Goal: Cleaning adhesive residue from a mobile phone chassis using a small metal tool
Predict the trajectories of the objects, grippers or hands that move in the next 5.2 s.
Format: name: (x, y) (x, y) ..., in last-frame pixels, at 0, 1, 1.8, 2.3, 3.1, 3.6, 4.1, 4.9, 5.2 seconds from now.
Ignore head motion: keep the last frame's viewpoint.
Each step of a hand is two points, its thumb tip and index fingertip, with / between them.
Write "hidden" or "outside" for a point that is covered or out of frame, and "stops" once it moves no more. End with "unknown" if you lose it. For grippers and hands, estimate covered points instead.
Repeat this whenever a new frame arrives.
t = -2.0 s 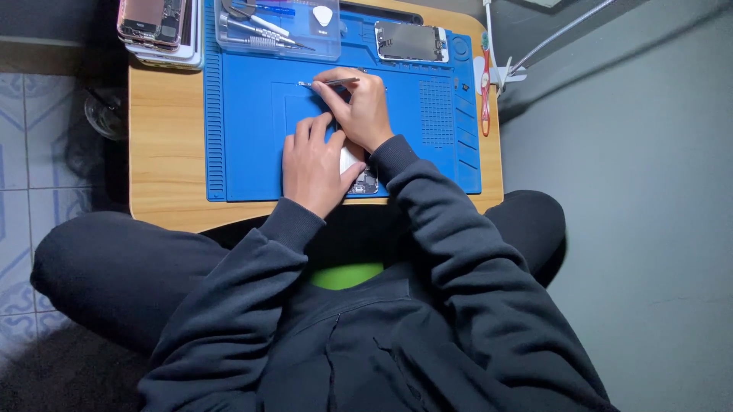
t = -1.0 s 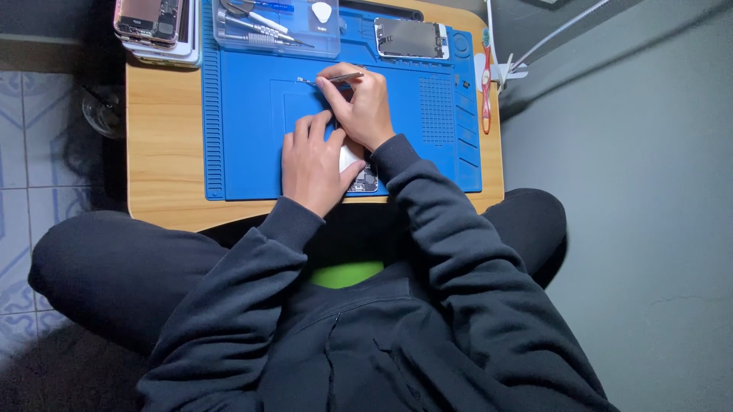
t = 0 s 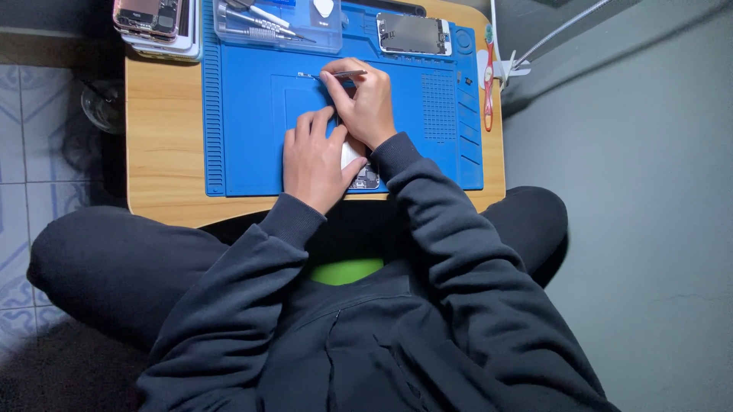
right hand: (325, 76)/(323, 73) (314, 72)/(312, 63) (319, 74)/(315, 69) (321, 75)/(318, 72) (327, 73)/(325, 72) stops

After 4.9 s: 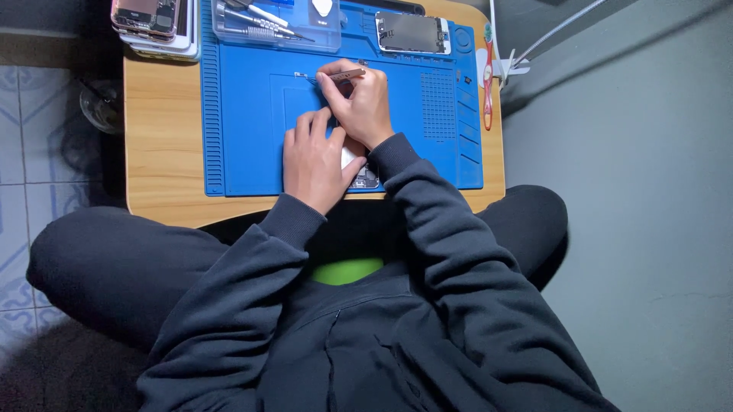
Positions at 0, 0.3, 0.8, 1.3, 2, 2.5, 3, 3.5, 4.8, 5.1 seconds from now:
metal tweezers: (340, 76) (342, 75) (352, 75) (451, 79) (452, 87) (453, 81) (446, 85) (452, 103) stops
blue-handled screwdriver: outside outside outside outside outside outside (298, 13) (321, 26) (399, 91) (397, 97)
left hand: (358, 154)/(340, 137) (359, 153)/(340, 137) (359, 155)/(342, 128) (364, 160)/(343, 120) (351, 141)/(336, 109) (351, 141)/(334, 106) (348, 141)/(333, 108) (349, 148)/(333, 112) (349, 148)/(334, 113) (353, 149)/(340, 115)
right hand: (321, 77)/(318, 74) (322, 77)/(321, 77) (329, 75)/(329, 72) (440, 88)/(439, 59) (449, 86)/(451, 74) (449, 79)/(450, 72) (444, 80)/(446, 72) (323, 29)/(324, 30) (391, 94)/(402, 74) (389, 97)/(401, 78)

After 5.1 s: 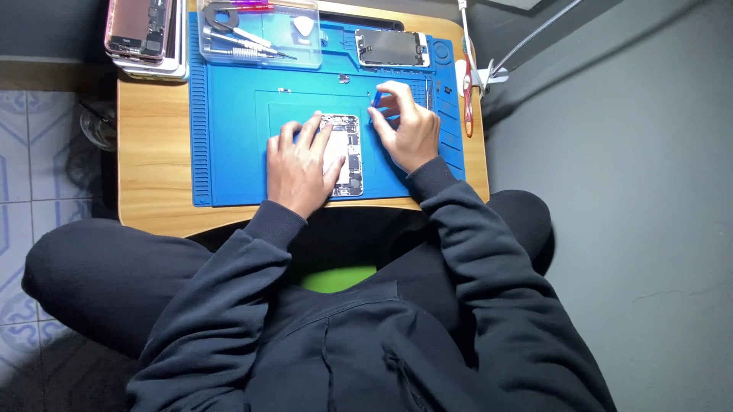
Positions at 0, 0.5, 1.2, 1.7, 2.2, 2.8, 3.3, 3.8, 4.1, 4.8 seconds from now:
blue-handled screwdriver: (376, 102) (345, 90) (337, 97) (335, 98) (337, 100) (336, 96) (336, 96) (335, 103) stops
right hand: (372, 104)/(380, 85) (340, 100)/(355, 68) (332, 108)/(345, 78) (331, 109)/(343, 79) (328, 103)/(338, 86) (328, 95)/(335, 83) (328, 88)/(333, 86) (331, 99)/(332, 92) (330, 99)/(333, 91) (332, 106)/(328, 92)

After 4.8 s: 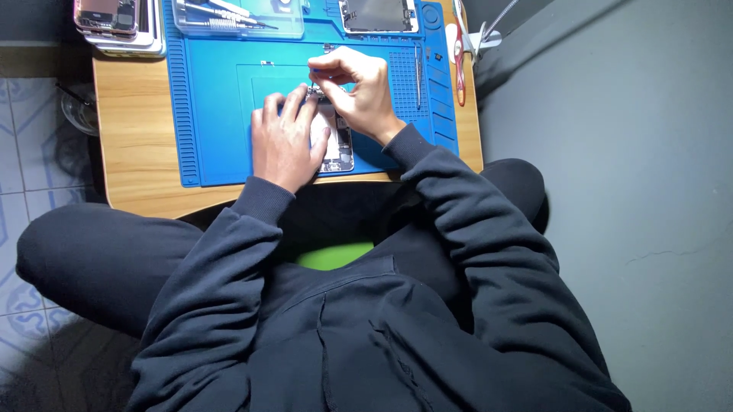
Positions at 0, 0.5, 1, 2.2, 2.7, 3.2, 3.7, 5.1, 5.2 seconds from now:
blue-handled screwdriver: (314, 76) (316, 67) (316, 73) (319, 73) (320, 70) (322, 71) (322, 74) (359, 68) (363, 68)
left hand: (322, 125)/(311, 95) (324, 127)/(312, 96) (322, 127)/(311, 96) (324, 129)/(312, 97) (325, 129)/(313, 98) (327, 131)/(314, 99) (325, 132)/(315, 98) (318, 115)/(317, 103) (321, 115)/(323, 107)
right hand: (314, 81)/(309, 65) (316, 71)/(307, 54) (313, 75)/(307, 58) (312, 76)/(305, 51) (314, 77)/(305, 47) (320, 79)/(313, 49) (320, 80)/(315, 52) (345, 78)/(372, 32) (348, 82)/(374, 35)

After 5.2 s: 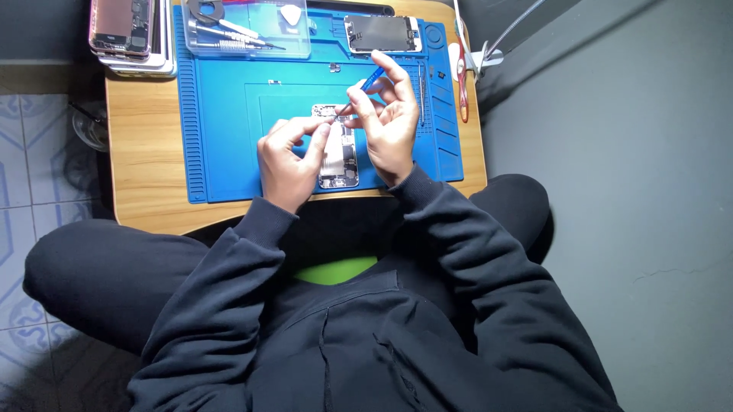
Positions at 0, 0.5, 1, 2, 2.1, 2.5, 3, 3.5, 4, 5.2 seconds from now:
metal tweezers: (421, 96) (421, 96) (421, 96) (421, 96) (421, 96) (421, 96) (426, 94) (431, 92) (441, 83) (443, 86)
blue-handled screwdriver: (365, 86) (366, 91) (364, 91) (271, 14) (259, 12) (243, 11) (249, 18) stops
left hand: (324, 132)/(326, 124) (337, 133)/(331, 127) (335, 133)/(331, 127) (330, 135)/(328, 132) (328, 133)/(325, 130) (327, 129)/(323, 127) (329, 130)/(326, 126) (334, 129)/(333, 123) (339, 133)/(336, 129) (344, 128)/(340, 128)
right hand: (350, 99)/(376, 54) (350, 104)/(375, 62) (349, 105)/(373, 63) (261, 15)/(257, 10) (251, 14)/(247, 7) (257, 11)/(251, 3) (391, 53)/(396, 54) (427, 90)/(428, 85) (423, 82)/(414, 84) (419, 73)/(419, 66)

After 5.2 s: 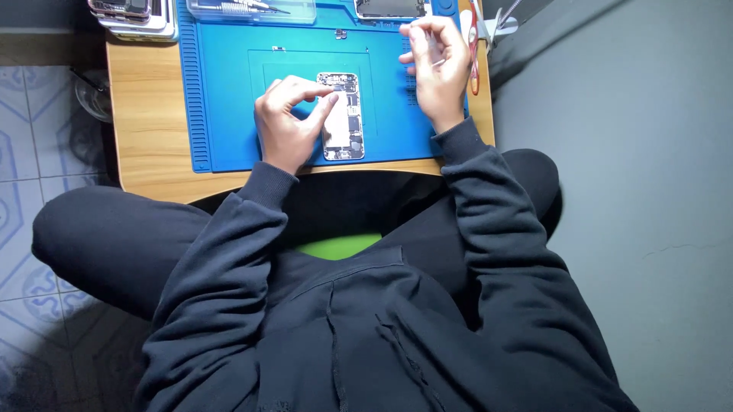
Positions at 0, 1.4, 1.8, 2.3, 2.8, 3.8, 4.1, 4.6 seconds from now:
metal tweezers: (435, 48) (384, 59) (379, 65) (378, 68) (377, 68) (381, 62) (357, 38) (304, 22)
left hand: (333, 94)/(329, 93) (335, 105)/(331, 104) (336, 108)/(330, 104) (336, 108)/(331, 104) (337, 109)/(332, 105) (339, 107)/(325, 101) (330, 107)/(322, 98) (333, 122)/(317, 102)
right hand: (411, 34)/(411, 27) (371, 79)/(365, 68) (363, 87)/(359, 75) (361, 92)/(357, 77) (359, 91)/(357, 76) (362, 83)/(359, 70) (336, 53)/(332, 42) (294, 33)/(290, 24)

